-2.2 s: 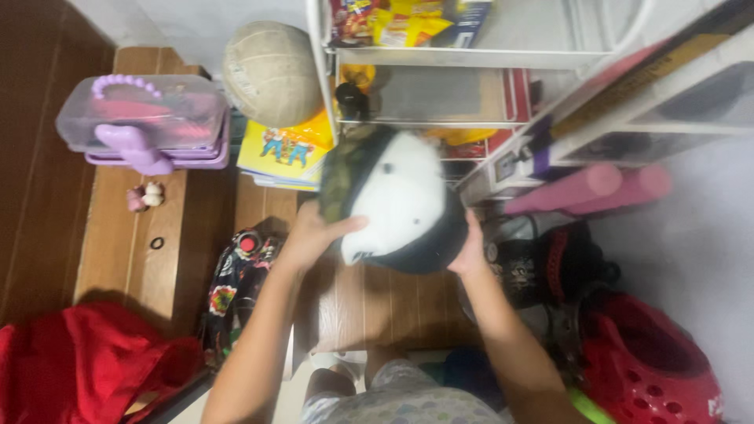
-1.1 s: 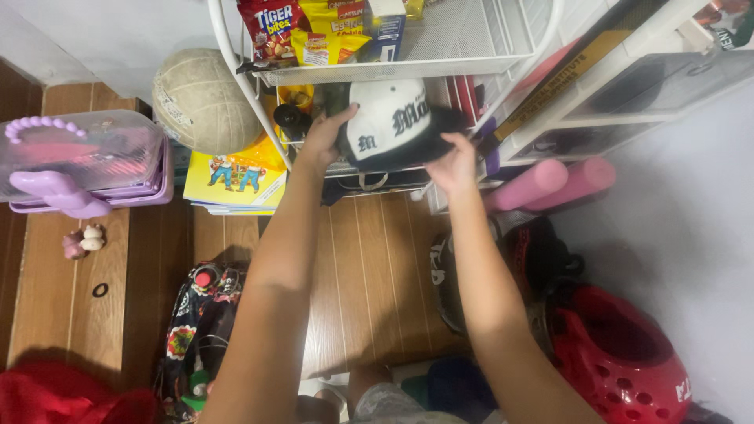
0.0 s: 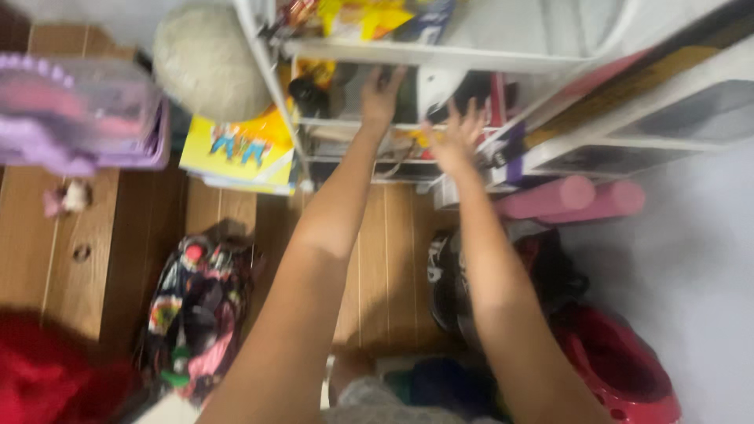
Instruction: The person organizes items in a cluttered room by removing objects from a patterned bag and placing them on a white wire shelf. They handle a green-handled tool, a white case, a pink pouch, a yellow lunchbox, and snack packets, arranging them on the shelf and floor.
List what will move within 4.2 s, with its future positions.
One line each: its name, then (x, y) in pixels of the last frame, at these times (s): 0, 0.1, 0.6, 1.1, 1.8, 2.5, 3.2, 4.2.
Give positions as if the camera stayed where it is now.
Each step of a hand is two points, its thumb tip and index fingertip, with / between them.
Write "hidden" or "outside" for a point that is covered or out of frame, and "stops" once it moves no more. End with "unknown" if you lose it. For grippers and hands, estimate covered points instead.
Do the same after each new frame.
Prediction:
black hair tie: (81, 252) (81, 252) (81, 252) (81, 252) (60, 254) (15, 164) hidden hidden
small pink and white hair accessory: (67, 198) (67, 198) (67, 198) (67, 198) (67, 212) (93, 190) (64, 85) hidden
purple plastic box with bow latch: (73, 115) (73, 115) (73, 115) (73, 115) (73, 115) (63, 117) (52, 113) (37, 127)
left hand: (402, 74)/(391, 69) (409, 76)/(386, 65) (241, 240)/(244, 230) (88, 257)/(75, 250) (57, 258)/(58, 257) (22, 163)/(12, 160) (40, 145)/(15, 122) (48, 175)/(7, 174)
right hand: (422, 125)/(454, 97) (423, 128)/(454, 100) (394, 157)/(431, 133) (129, 269)/(102, 241) (44, 207)/(44, 189) (48, 165)/(64, 159) (9, 45)/(18, 57) (48, 105)/(40, 64)

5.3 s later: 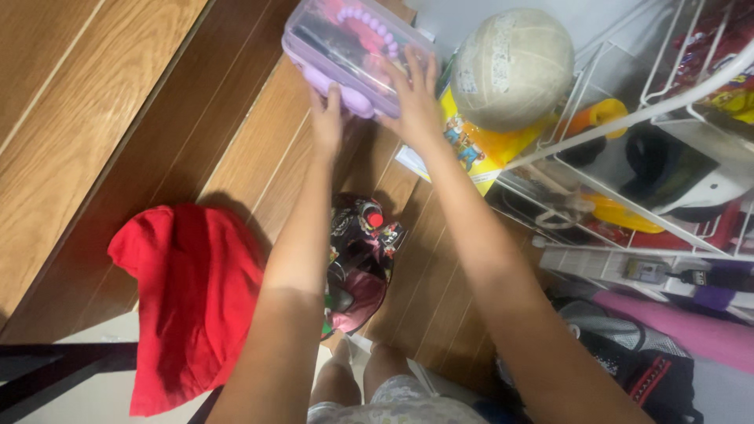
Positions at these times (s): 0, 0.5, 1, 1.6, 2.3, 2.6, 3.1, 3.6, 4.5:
purple plastic box with bow latch: (357, 57) (370, 34) hidden hidden hidden hidden hidden hidden hidden
patterned bag with pink lining: (358, 265) (358, 265) (358, 265) (358, 265) (351, 298) (350, 303) (351, 286) (349, 277) (348, 278)
green and white dispenser pump: (329, 316) (329, 316) (329, 316) (329, 316) (312, 347) (305, 343) (355, 365) (355, 365) (356, 347)
left hand: (332, 87)/(325, 75) (357, 54)/(320, 26) (365, 226)/(373, 219) (329, 355)/(337, 317) (313, 358)/(310, 332) (315, 340)/(308, 317) (325, 345)/(327, 315) (315, 317)/(298, 274) (331, 359)/(328, 338)
right hand: (383, 121)/(384, 61) (398, 105)/(406, 62) (425, 286)/(421, 271) (356, 310)/(366, 290) (374, 326)/(390, 297) (356, 361)/(363, 357) (369, 326)/(382, 306) (394, 321)/(401, 283) (352, 335)/(358, 302)

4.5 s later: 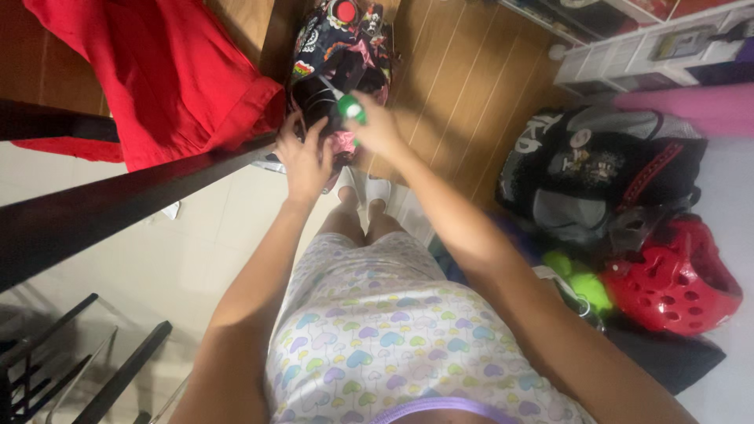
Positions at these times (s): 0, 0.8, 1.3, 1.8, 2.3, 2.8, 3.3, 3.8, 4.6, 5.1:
patterned bag with pink lining: (339, 80) (341, 95) stops
green and white dispenser pump: (350, 108) (462, 143) (476, 136) (440, 123) (370, 151) (292, 194) (192, 219) (89, 178) (139, 138) (139, 138)
left hand: (328, 144)/(321, 120) (370, 147)/(366, 136) (392, 193)/(398, 202) (374, 211)/(383, 218) (296, 255)/(322, 257) (188, 324)/(222, 309) (160, 318)/(177, 309) (106, 240)/(110, 240) (334, 173)/(330, 145) (340, 130)/(345, 111)
right hand: (347, 120)/(350, 86) (515, 126)/(492, 129) (512, 131)/(499, 106) (486, 128)/(458, 109) (390, 153)/(375, 142) (281, 220)/(277, 215) (212, 269)/(207, 254) (246, 280)/(241, 258) (350, 137)/(362, 88) (362, 152)/(370, 105)

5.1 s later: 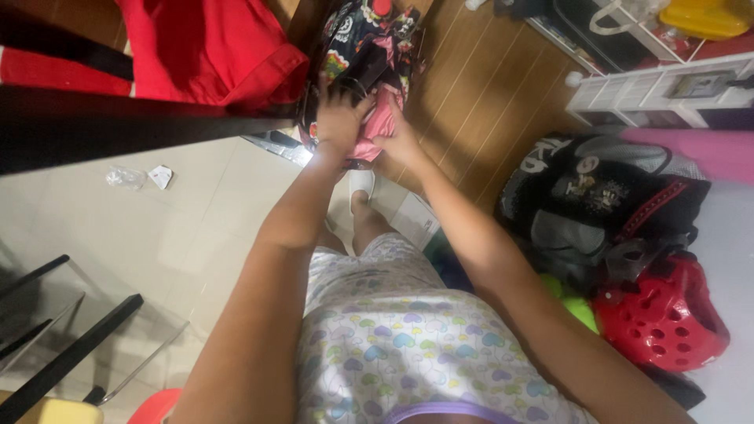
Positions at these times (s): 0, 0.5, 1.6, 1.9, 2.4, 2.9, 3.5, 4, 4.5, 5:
light gray glasses case: hidden hidden (393, 146) (412, 175) (412, 228) (398, 268) (449, 289) (469, 254) (635, 216) outside
left hand: (360, 110)/(368, 91) (340, 116)/(336, 94) (397, 185)/(388, 128) (404, 219)/(408, 152) (396, 259)/(416, 204) (374, 285)/(414, 237) (416, 264)/(431, 240) (461, 232)/(466, 189) (610, 220)/(608, 179) outside
right hand: (377, 138)/(393, 91) (381, 127)/(399, 89) (422, 110)/(410, 107) (446, 145)/(428, 136) (456, 199)/(461, 195) (459, 239)/(473, 234) (465, 292)/(499, 276) (486, 269)/(483, 251) (573, 266)/(624, 233) outside

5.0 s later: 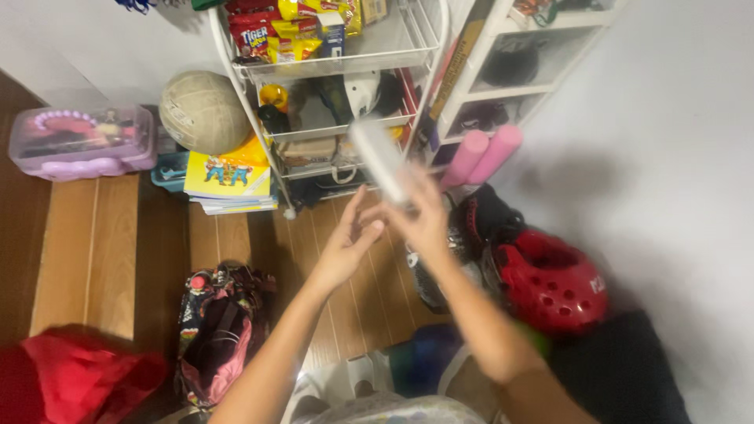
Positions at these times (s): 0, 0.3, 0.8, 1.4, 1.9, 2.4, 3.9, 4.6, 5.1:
patterned bag with pink lining: (222, 336) (222, 336) (222, 336) (219, 325) (231, 326) (232, 321) (227, 322) (224, 311) (224, 311)
light gray glasses case: (384, 163) (407, 45) hidden hidden hidden hidden hidden hidden hidden
black folded umbrella: hidden hidden hidden hidden hidden hidden (217, 313) (162, 322) (337, 318)
thin flat beige comb: hidden hidden hidden hidden hidden hidden (237, 259) (300, 274) (474, 395)
left hand: (376, 226)/(364, 190) (347, 220)/(346, 196) (208, 295)/(206, 285) (197, 362)/(194, 352) (199, 374)/(168, 359) (203, 372)/(167, 354) (224, 321)/(212, 313) (174, 313)/(155, 300) (348, 320)/(341, 296)
right hand: (384, 207)/(397, 174) (395, 74)/(414, 44) unknown

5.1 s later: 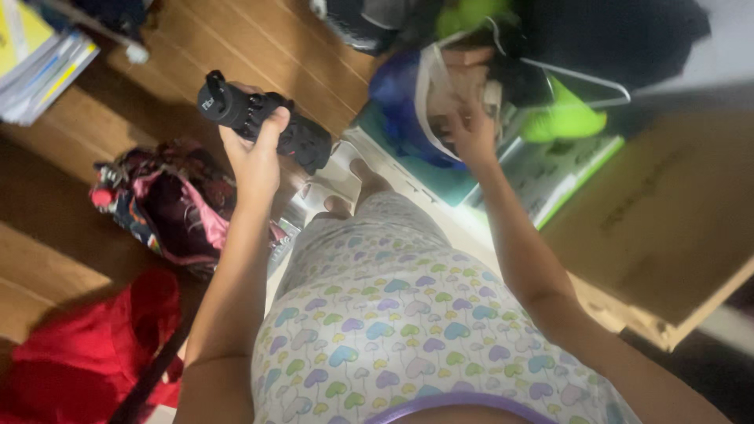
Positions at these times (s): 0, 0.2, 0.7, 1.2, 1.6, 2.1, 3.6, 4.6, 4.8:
black folded umbrella: (266, 121) (315, 108) (326, 93) (367, 36) outside outside outside outside outside
thin flat beige comb: (457, 100) (478, 120) hidden hidden hidden hidden hidden hidden hidden
left hand: (280, 115)/(249, 93) (333, 101)/(310, 78) (342, 79)/(318, 57) (399, 57)/(369, 18) outside outside outside outside outside
right hand: (448, 113)/(452, 93) (477, 129)/(481, 115) (443, 98)/(453, 94) (394, 10)/outside outside outside outside outside outside

